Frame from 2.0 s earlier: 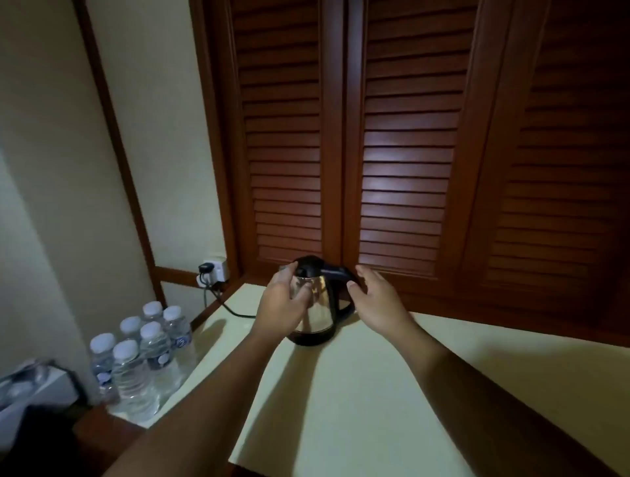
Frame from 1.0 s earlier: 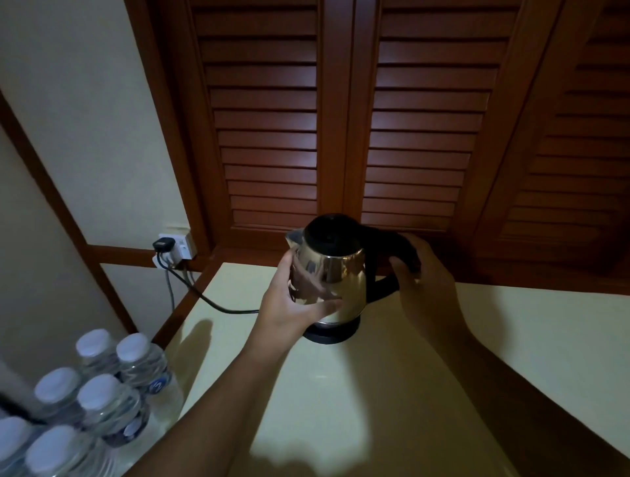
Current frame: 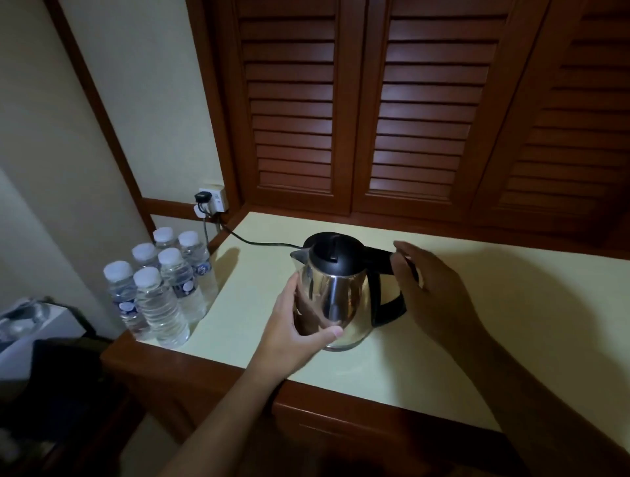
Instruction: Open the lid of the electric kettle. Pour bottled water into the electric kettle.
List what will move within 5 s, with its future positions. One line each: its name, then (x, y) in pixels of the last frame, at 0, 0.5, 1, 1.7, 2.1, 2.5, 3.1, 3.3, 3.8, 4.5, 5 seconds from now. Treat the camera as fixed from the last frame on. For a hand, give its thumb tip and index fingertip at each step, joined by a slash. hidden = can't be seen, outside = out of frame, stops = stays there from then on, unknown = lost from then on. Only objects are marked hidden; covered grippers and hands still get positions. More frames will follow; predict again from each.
clear unlabeled water bottle: (162, 309) (162, 309) (162, 309) (162, 309) (162, 309) (162, 309) (167, 311) (173, 308) (301, 308) (351, 302) (337, 324)
white bottle cap: (147, 277) (147, 277) (147, 277) (147, 277) (147, 277) (147, 277) (148, 280) (157, 277) (299, 267) (353, 260) (384, 302)
left hand: (343, 331)/(314, 270) (344, 326)/(302, 265) (343, 327)/(305, 268) (323, 308)/(301, 272) (275, 308)/(267, 284) (129, 327)/(127, 307) (151, 331)/(119, 304) (184, 330)/(149, 302) (304, 338)/(287, 292) (337, 329)/(356, 283) (340, 349)/(342, 305)
right hand: (394, 255)/(394, 242) (330, 233)/(352, 234) (400, 216)/(385, 223) (363, 314)/(366, 290) (319, 333)/(321, 308) (186, 303)/(176, 281) (127, 286)/(146, 270) (130, 288)/(147, 265) (270, 270)/(306, 270) (348, 281)/(327, 247) (379, 315)/(375, 294)

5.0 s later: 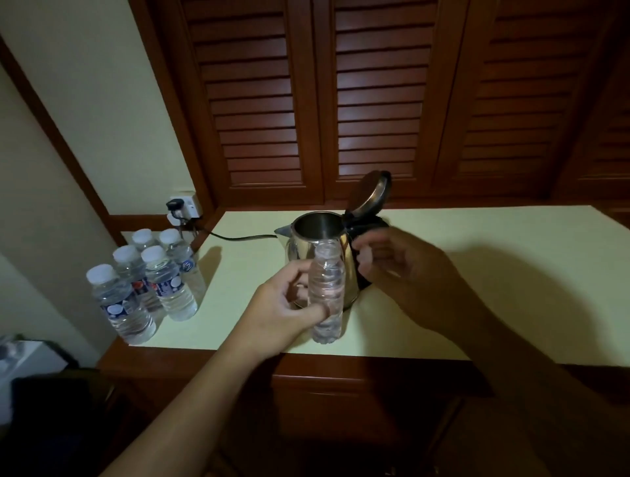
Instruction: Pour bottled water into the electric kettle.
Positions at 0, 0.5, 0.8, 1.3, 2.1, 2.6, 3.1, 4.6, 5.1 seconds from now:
clear unlabeled water bottle: (327, 292) (310, 294) (294, 277) (278, 226) (291, 207) (292, 202) (287, 194) (259, 369) (250, 366)
white bottle cap: (365, 257) (378, 302) (377, 308) (377, 308) (377, 308) (379, 306) (379, 305) (303, 333) (302, 322)
left hand: (332, 308)/(328, 268) (318, 305)/(312, 273) (302, 289)/(296, 253) (283, 242)/(281, 204) (262, 218)/(303, 192) (266, 219)/(310, 193) (255, 210)/(298, 182) (253, 364)/(265, 344) (250, 349)/(282, 362)
right hand: (362, 268)/(356, 249) (374, 312)/(378, 310) (362, 315)/(390, 283) (362, 314)/(389, 279) (371, 308)/(382, 282) (374, 308)/(377, 292) (375, 307)/(376, 292) (312, 347)/(299, 307) (317, 329)/(301, 291)

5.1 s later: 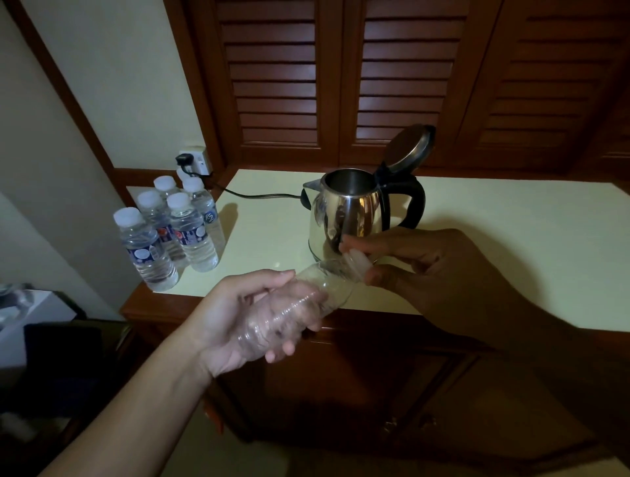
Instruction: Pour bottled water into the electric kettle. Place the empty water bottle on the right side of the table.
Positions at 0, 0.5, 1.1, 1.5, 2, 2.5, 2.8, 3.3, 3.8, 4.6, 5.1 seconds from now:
clear unlabeled water bottle: (298, 306) (306, 302) (352, 276) (442, 250) (561, 192) (618, 168) (622, 162) (627, 160) stops
white bottle cap: (358, 263) (368, 269) (382, 249) (477, 211) (582, 159) outside outside outside stops
left hand: (303, 288)/(325, 305) (318, 282)/(345, 319) (361, 287)/(353, 259) (437, 284)/(430, 242) (573, 221)/(554, 197) (627, 187)/(612, 168) (628, 181)/(617, 163) outside/(603, 163) (530, 219)/(523, 198) (246, 303)/(226, 274) (171, 258)/(119, 245)
right hand: (367, 274)/(348, 237) (356, 267)/(366, 265) (371, 239)/(385, 272) (467, 213)/(454, 202) (603, 197)/(588, 185) (625, 201)/(625, 191) (628, 201)/(628, 195) outside/(628, 192) (560, 224)/(540, 209) (280, 299)/(264, 274) (231, 296)/(234, 264)

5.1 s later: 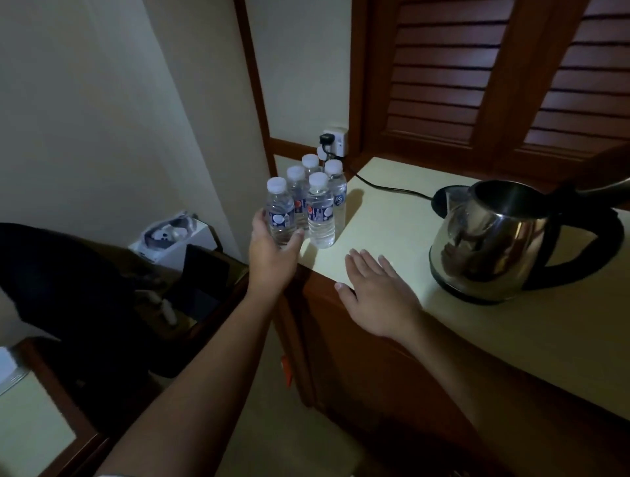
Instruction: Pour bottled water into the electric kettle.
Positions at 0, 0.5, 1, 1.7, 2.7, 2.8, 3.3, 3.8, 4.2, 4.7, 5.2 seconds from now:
water bottle with blue label: (281, 212) (296, 238) (438, 263) (480, 294) (460, 283) (459, 280) (455, 227) (450, 178) (455, 165) (469, 156) (484, 146)
white bottle cap: (277, 185) (290, 206) (463, 221) (508, 242) (532, 327) (526, 328) (528, 321) stops
left hand: (300, 229)/(264, 207) (314, 250)/(286, 229) (441, 292)/(431, 248) (475, 318)/(490, 279) (468, 309)/(469, 267) (465, 305)/(467, 263) (465, 248)/(458, 198) (456, 194)/(462, 146) (443, 172)/(494, 131) (426, 169)/(494, 135) (432, 161)/(507, 135)
right hand: (340, 281)/(350, 251) (367, 267)/(366, 244) (429, 216)/(448, 216) (524, 266)/(477, 236) (524, 328)/(524, 328) (521, 331)/(523, 329) (499, 324)/(559, 300) (502, 325)/(555, 300) (504, 324)/(558, 299) (507, 323)/(551, 298) (515, 321)/(545, 300)

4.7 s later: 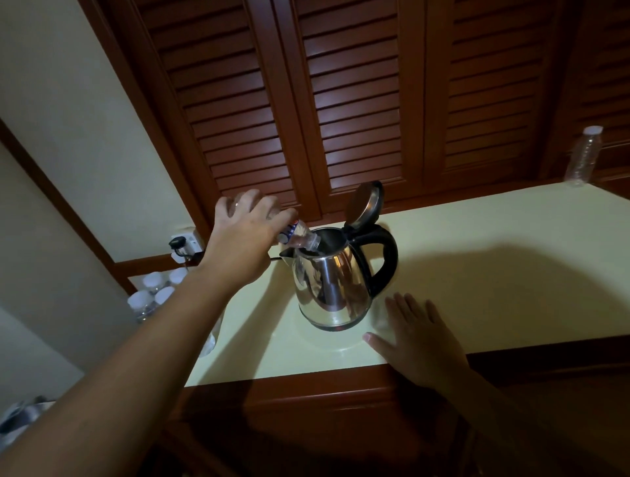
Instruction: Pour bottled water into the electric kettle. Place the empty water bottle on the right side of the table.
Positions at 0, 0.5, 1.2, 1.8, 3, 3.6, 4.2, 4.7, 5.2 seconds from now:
water bottle with blue label: (278, 226) (283, 216) (280, 228) (334, 335) (472, 299) (588, 191) (586, 174) (564, 160) (564, 160)
white bottle cap: (381, 323) (381, 323) (383, 322) (369, 315) (521, 253) (628, 155) (600, 140) (571, 137) (573, 135)
left hand: (254, 248)/(286, 207) (255, 240)/(294, 203) (266, 257)/(286, 206) (331, 345)/(326, 310) (478, 285)/(507, 326) (598, 207)/(577, 181) (592, 195)/(582, 181) (578, 174)/(555, 166) (580, 174)/(544, 166)
right hand: (369, 332)/(388, 295) (374, 327)/(386, 298) (382, 326)/(381, 312) (367, 331)/(363, 306) (502, 238)/(512, 267) (610, 151)/(609, 176) (617, 155)/(601, 146) (591, 195)/(585, 191) (592, 193)/(584, 188)

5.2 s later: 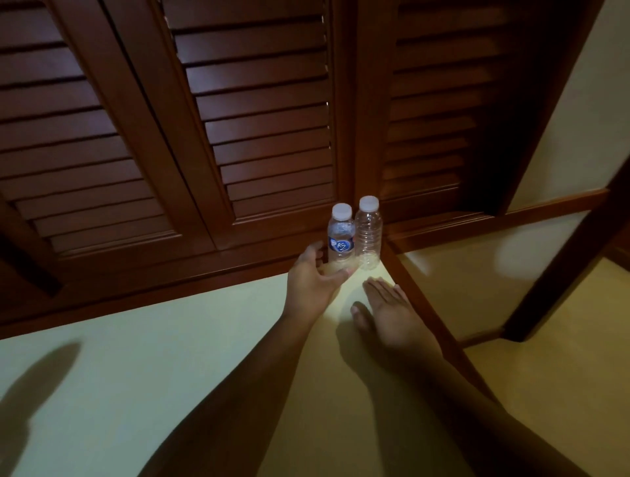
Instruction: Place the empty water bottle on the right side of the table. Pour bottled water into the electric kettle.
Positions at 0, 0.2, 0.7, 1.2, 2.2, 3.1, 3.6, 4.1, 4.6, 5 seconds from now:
left hand: (354, 267)/(324, 241) (317, 296)/(297, 266) outside unknown
right hand: (357, 305)/(365, 281) (352, 311)/(355, 287) outside unknown

